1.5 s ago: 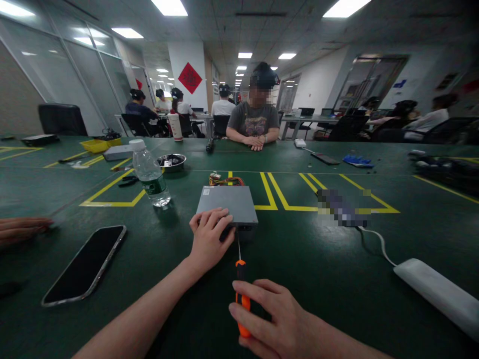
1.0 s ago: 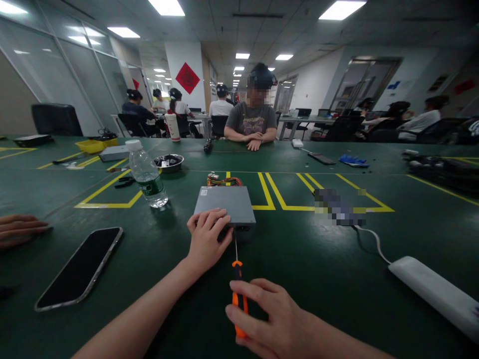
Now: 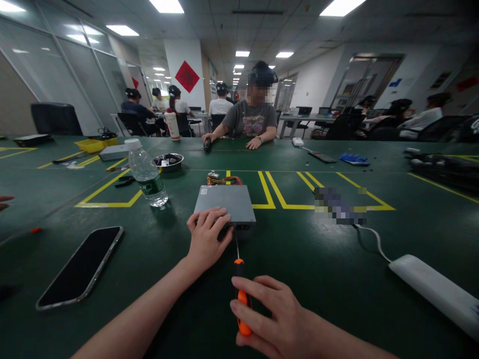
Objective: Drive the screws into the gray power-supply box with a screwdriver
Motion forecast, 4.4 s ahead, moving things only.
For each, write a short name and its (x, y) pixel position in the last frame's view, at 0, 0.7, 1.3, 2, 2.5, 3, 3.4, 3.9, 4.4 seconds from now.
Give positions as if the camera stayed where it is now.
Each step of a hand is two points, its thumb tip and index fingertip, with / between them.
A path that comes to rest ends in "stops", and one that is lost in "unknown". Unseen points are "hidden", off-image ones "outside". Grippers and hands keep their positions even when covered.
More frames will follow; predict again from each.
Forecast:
right hand: (244, 339)/(236, 309) (244, 340)/(242, 304) (246, 341)/(234, 307) (242, 343)/(240, 306) (241, 344)/(240, 305) (245, 340)/(240, 304) (245, 340)/(240, 304) (247, 344)/(245, 305) (245, 348)/(240, 306)

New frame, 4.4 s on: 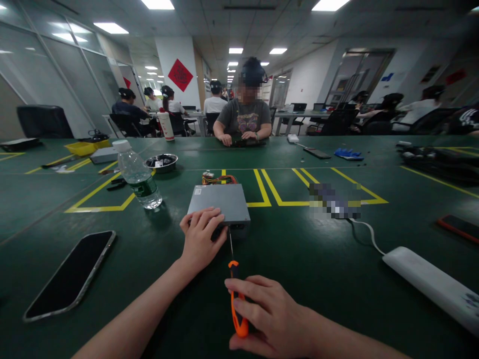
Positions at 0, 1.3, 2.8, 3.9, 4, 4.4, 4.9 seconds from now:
orange and black screwdriver: (235, 279) (262, 279) (251, 278) (257, 277) (258, 277) (253, 278) (257, 278)
right hand: (237, 351)/(233, 308) (275, 341)/(259, 304) (257, 339)/(244, 305) (257, 345)/(248, 302) (259, 352)/(253, 300) (257, 341)/(245, 303) (252, 336)/(254, 304)

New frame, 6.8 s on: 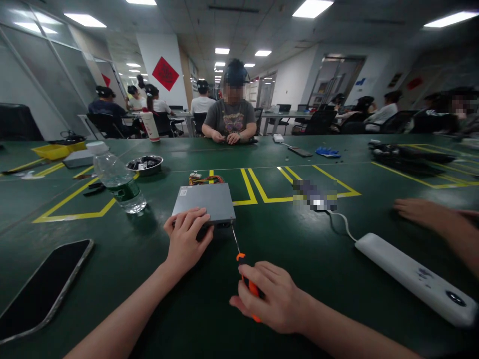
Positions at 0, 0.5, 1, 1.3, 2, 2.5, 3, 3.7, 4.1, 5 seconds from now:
orange and black screwdriver: (245, 269) (250, 273) (255, 277) (254, 268) (241, 270) (241, 273) (232, 270) (215, 277) (212, 274) (216, 276)
right hand: (237, 298)/(240, 291) (240, 307)/(242, 289) (250, 291)/(252, 270) (255, 276)/(256, 276) (243, 288)/(243, 274) (240, 289)/(243, 281) (233, 288)/(235, 279) (224, 302)/(212, 275) (211, 303)/(202, 306) (213, 332)/(210, 313)

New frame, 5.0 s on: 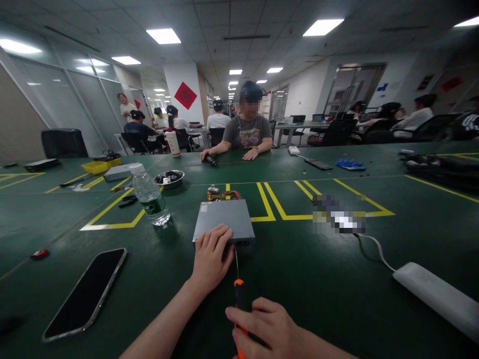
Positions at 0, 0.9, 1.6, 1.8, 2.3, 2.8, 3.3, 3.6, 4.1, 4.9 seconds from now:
orange and black screwdriver: (240, 298) (239, 299) (239, 300) (243, 298) (245, 297) (247, 296) (234, 307) (247, 311) (255, 302) (249, 295)
right hand: (240, 358)/(235, 338) (242, 355)/(235, 332) (237, 357)/(230, 330) (240, 347)/(242, 332) (242, 336)/(245, 328) (244, 327)/(241, 318) (231, 340)/(213, 326) (235, 327)/(222, 314) (252, 317)/(255, 326) (249, 310)/(240, 293)

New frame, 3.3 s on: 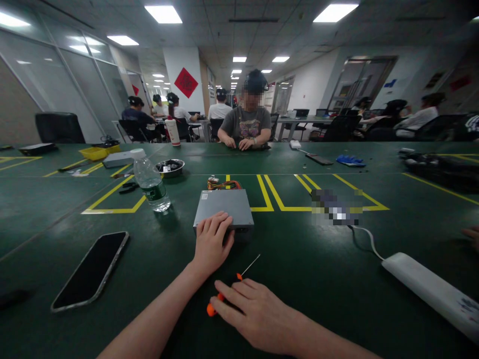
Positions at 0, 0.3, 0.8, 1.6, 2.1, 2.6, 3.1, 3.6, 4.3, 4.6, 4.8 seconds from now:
orange and black screwdriver: (232, 285) (244, 289) (253, 280) (248, 273) (245, 276) (241, 280) (237, 280) (241, 279) (248, 278) (254, 282) (267, 284)
right hand: (229, 313)/(213, 301) (233, 302)/(221, 291) (250, 292)/(253, 300) (247, 286)/(240, 270) (245, 305)/(237, 297) (241, 320)/(232, 301) (237, 328)/(230, 304) (238, 321)/(237, 301) (244, 293)/(246, 298) (250, 299)/(247, 298) (264, 299)/(264, 303)

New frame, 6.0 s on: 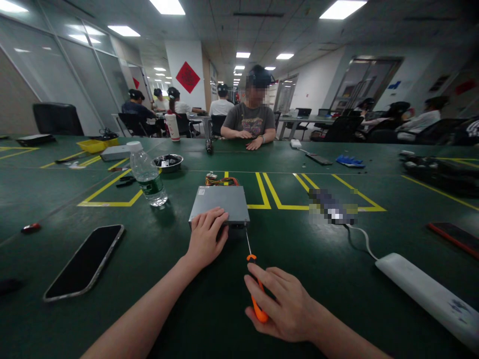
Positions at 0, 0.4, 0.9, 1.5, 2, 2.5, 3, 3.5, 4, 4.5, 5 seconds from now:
right hand: (253, 309)/(245, 284) (250, 314)/(249, 284) (255, 293)/(248, 296) (250, 314)/(248, 297) (252, 327)/(248, 299) (250, 323)/(246, 297) (253, 328)/(243, 297) (250, 326)/(238, 299) (249, 322)/(239, 299) (255, 320)/(243, 301) (256, 318)/(250, 299)

